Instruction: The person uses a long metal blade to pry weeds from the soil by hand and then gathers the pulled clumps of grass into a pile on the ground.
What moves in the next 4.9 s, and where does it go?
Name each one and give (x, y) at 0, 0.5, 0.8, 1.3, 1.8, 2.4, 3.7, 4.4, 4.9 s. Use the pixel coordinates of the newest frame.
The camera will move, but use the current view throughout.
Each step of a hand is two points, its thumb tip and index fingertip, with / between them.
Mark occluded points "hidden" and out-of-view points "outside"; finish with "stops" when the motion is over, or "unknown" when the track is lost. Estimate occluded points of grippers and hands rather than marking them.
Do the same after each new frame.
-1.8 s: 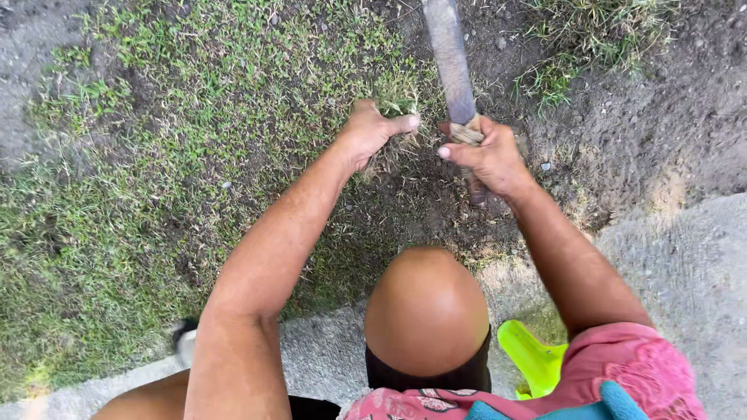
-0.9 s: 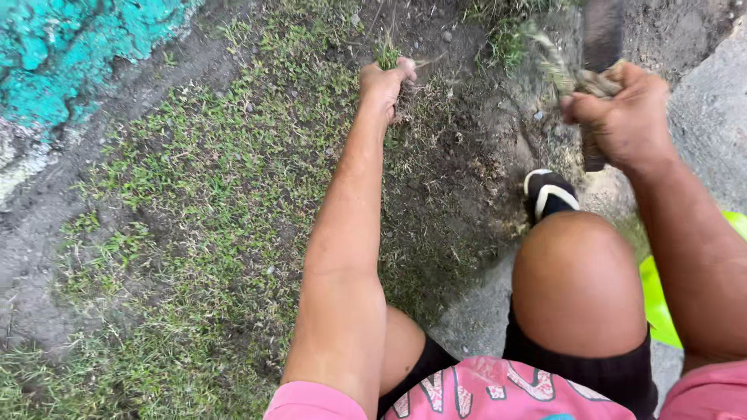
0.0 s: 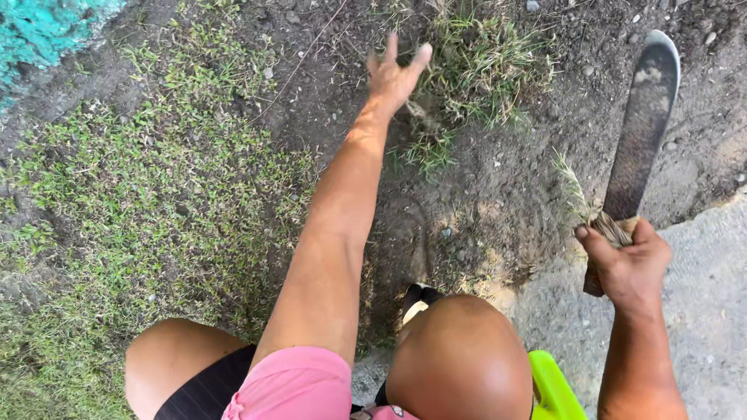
long metal machete: (636, 152) (671, 122) (665, 127) (621, 100) (464, 78) (405, 125) (365, 142) (350, 98) (365, 89)
pile of pulled grass: (479, 70) (537, 94) (519, 113) (529, 122) (466, 238) stops
thin weed sprig: (571, 187) (595, 164) (588, 162) (553, 153) (420, 101) (315, 118) (300, 93) (321, 96) (345, 99)
left hand: (425, 54)/(391, 38) (537, 135)/(523, 103) (405, 33)/outside (490, 140)/(500, 107) (431, 139)/(433, 123) (318, 131)/(315, 126) (302, 112)/(302, 101) (329, 125)/(331, 114) (343, 125)/(346, 117)
right hand: (583, 229)/(597, 229) (600, 213)/(616, 212) (595, 211)/(610, 215) (559, 182)/(576, 191) (430, 157)/(438, 142) (427, 177)/(428, 153) (402, 167)/(375, 145) (341, 157)/(351, 147) (349, 149)/(356, 141)

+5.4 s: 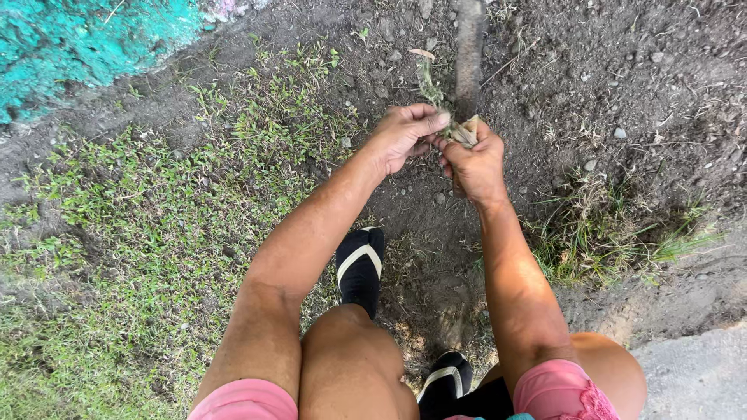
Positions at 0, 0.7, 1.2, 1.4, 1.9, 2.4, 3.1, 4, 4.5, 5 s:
long metal machete: (468, 76) (498, 85) (501, 91) (459, 79) (567, 155) (432, 132) (434, 112) (432, 142) (453, 127) (442, 115)
thin weed sprig: (430, 89) (424, 91) (408, 85) (407, 81) (379, 72) (364, 59) (368, 64) (384, 78) stops
left hand: (444, 122)/(445, 122) (436, 125)/(433, 125) (420, 115)/(425, 112) (423, 106)/(426, 107) (395, 100)/(398, 95) (382, 78)/(378, 74) (387, 84)/(371, 65) (388, 86)/(383, 74) (388, 89)/(385, 75) (387, 91)/(377, 62)
right hand: (441, 140)/(448, 133) (462, 128)/(471, 120) (465, 153)/(467, 134) (434, 148)/(437, 126) (562, 207)/(571, 183) (445, 165)/(441, 146) (460, 148)/(453, 135) (461, 183)/(457, 165) (476, 163)/(470, 152) (476, 156)/(469, 151)

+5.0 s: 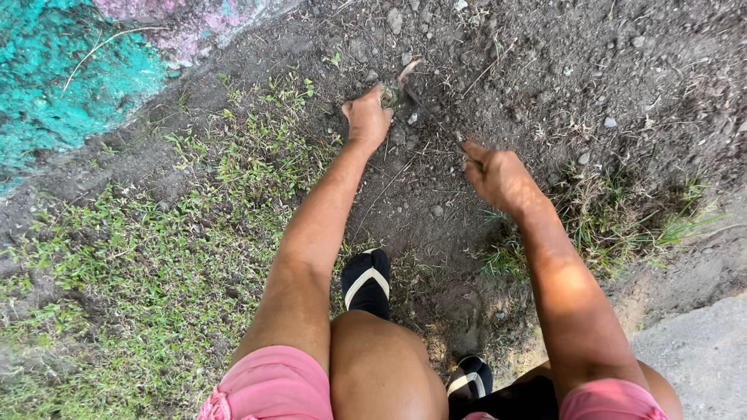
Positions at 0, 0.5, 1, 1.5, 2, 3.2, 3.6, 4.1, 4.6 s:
long metal machete: (444, 126) (436, 173) (451, 161) (444, 155) (442, 167) hidden hidden hidden (488, 162)
long thin twig: (386, 187) (386, 187) (386, 187) (386, 187) (386, 187) (460, 212) (413, 224) (565, 210) (557, 216)
left hand: (391, 111)/(382, 85) (390, 137)/(380, 94) (388, 126)/(383, 91) (386, 130)/(379, 104) (379, 131)/(345, 107) (445, 230)/(443, 231) (494, 230)/(487, 231) (530, 245)/(544, 234) (374, 262)/(372, 244)
right hand: (475, 162)/(468, 159) (468, 210)/(462, 190) (473, 197)/(466, 194) (463, 189)/(460, 181) (467, 194)/(454, 188) (596, 194)/(591, 189) (572, 170)/(568, 161) (569, 171)/(567, 162) (524, 173)/(528, 160)

